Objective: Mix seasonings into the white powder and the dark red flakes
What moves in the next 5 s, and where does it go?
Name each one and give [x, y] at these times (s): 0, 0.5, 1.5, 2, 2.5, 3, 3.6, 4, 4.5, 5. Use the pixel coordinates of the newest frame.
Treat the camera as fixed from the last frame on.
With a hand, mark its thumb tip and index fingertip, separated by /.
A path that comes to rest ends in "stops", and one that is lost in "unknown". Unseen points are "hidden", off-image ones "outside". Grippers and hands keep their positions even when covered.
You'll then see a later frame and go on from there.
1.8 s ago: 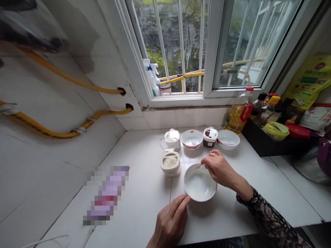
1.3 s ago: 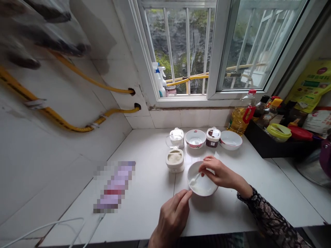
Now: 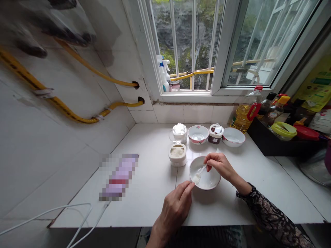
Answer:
small white plastic spoon: [200, 174] [206, 163] [177, 145] [195, 148] [198, 177] [200, 167] [197, 176] [199, 178] [201, 177] [202, 172]
left hand: [186, 192]/[195, 184] [186, 192]/[196, 185] [185, 197]/[195, 188] stops
right hand: [208, 163]/[205, 165] [214, 154]/[211, 155] [189, 147]/[184, 150] [208, 145]/[206, 145] [206, 167]/[203, 173] [210, 164]/[204, 168] [207, 169]/[202, 173] [209, 171]/[204, 177] [208, 168]/[203, 175] [212, 164]/[208, 167]

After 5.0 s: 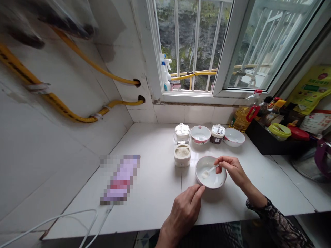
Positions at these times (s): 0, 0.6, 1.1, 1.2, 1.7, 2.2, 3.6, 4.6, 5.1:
small white plastic spoon: [209, 171] [208, 155] [187, 147] [192, 147] [213, 165] [205, 167] [221, 183] [220, 182] [218, 187]
white bowl with pink pattern: [211, 172] [211, 172] [211, 172] [211, 172] [211, 172] [211, 172] [214, 177] [217, 180] [219, 182]
left hand: [196, 196]/[205, 187] [195, 196]/[205, 188] [196, 195]/[205, 187] [196, 195]/[205, 186] [196, 196]/[205, 187] [196, 196]/[205, 188] [201, 190]/[203, 189] [206, 192]/[208, 190] [207, 192]/[211, 192]
right hand: [219, 163]/[214, 166] [219, 148]/[215, 150] [200, 151]/[193, 152] [206, 146]/[201, 147] [220, 161]/[216, 164] [214, 166]/[209, 169] [227, 179]/[224, 185] [227, 176]/[222, 179] [226, 180]/[222, 186]

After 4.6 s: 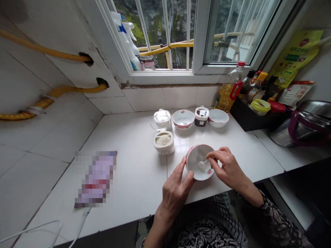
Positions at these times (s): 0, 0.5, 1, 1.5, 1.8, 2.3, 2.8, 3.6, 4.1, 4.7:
small white plastic spoon: [204, 164] [203, 168] [202, 161] [190, 141] [165, 136] [184, 141] [198, 163] [212, 159] [202, 174] [196, 176]
white bowl with pink pattern: [201, 163] [203, 164] [196, 161] [194, 160] [192, 162] [192, 159] [199, 163] stops
left hand: [191, 174]/[192, 173] [192, 174]/[196, 174] [192, 174]/[188, 169] [188, 171]/[186, 168] [188, 171]/[185, 168] [187, 171]/[186, 168] [191, 175]/[191, 173] stops
right hand: [210, 157]/[205, 161] [209, 160]/[206, 166] [213, 155]/[211, 158] [203, 136]/[200, 137] [175, 136]/[171, 139] [199, 136]/[195, 137] [211, 165]/[202, 167] [220, 165]/[212, 163] [215, 176]/[207, 175] [208, 176]/[198, 178]

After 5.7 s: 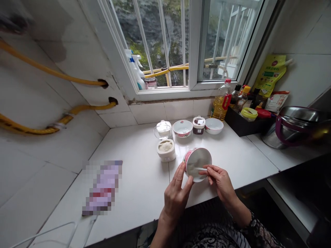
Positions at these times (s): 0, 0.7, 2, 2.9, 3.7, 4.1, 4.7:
small white plastic spoon: [200, 169] [194, 147] [195, 174] [204, 177] [204, 175] [200, 176] [204, 171]
white bowl with pink pattern: [198, 165] [194, 163] [197, 164] [201, 166] [200, 167] [201, 166] [205, 167]
left hand: [189, 178]/[192, 177] [189, 176]/[187, 173] [192, 178]/[191, 174] [194, 179]/[193, 176] [194, 179]/[193, 175] [193, 179]/[194, 176] [194, 180]/[198, 178]
right hand: [206, 165]/[202, 168] [206, 144]/[203, 145] [207, 173]/[202, 174] [216, 178]/[207, 177] [213, 173]/[207, 176] [211, 174]/[203, 177] [208, 164]/[207, 168]

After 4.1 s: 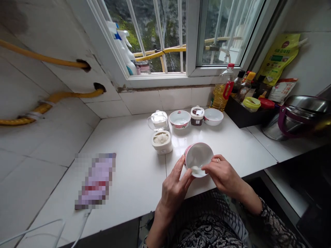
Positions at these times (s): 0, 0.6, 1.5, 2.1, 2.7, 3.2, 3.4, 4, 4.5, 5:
small white plastic spoon: [198, 169] [202, 163] [195, 147] [163, 136] [163, 136] [194, 144] [194, 148] stops
white bowl with pink pattern: [199, 159] [203, 160] [190, 154] [187, 158] [190, 153] stops
left hand: [191, 172]/[192, 169] [191, 172]/[196, 171] [184, 167]/[183, 163] [185, 168]/[180, 157] [180, 169]/[173, 155] [148, 121]/[147, 110] [151, 120]/[154, 113] [159, 141]/[164, 130] [169, 142]/[159, 123] [165, 141]/[150, 126]
right hand: [209, 167]/[201, 170] [207, 157]/[205, 161] [206, 144]/[203, 146] [174, 138]/[165, 139] [176, 138]/[169, 138] [203, 135]/[203, 136] [200, 140]/[200, 141] [200, 141]/[199, 142] [200, 141]/[199, 142] [198, 142]/[197, 144]

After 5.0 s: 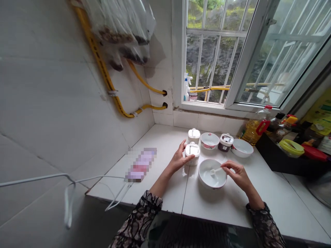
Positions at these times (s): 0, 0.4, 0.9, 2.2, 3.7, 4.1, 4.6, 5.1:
lidded jar of beige seasoning: [192, 154] [192, 153] [193, 153] [179, 141] hidden [172, 136] stops
left hand: [194, 155]/[186, 139] [195, 157]/[186, 138] [179, 151]/[178, 136] [183, 146]/[169, 128] unknown
right hand: [222, 166]/[221, 168] [226, 163]/[224, 168] [231, 157]/[231, 152] [229, 161]/[226, 158] [222, 170]/[219, 168] [222, 176]/[219, 174] [238, 151]/[238, 152] [248, 151]/[245, 151]

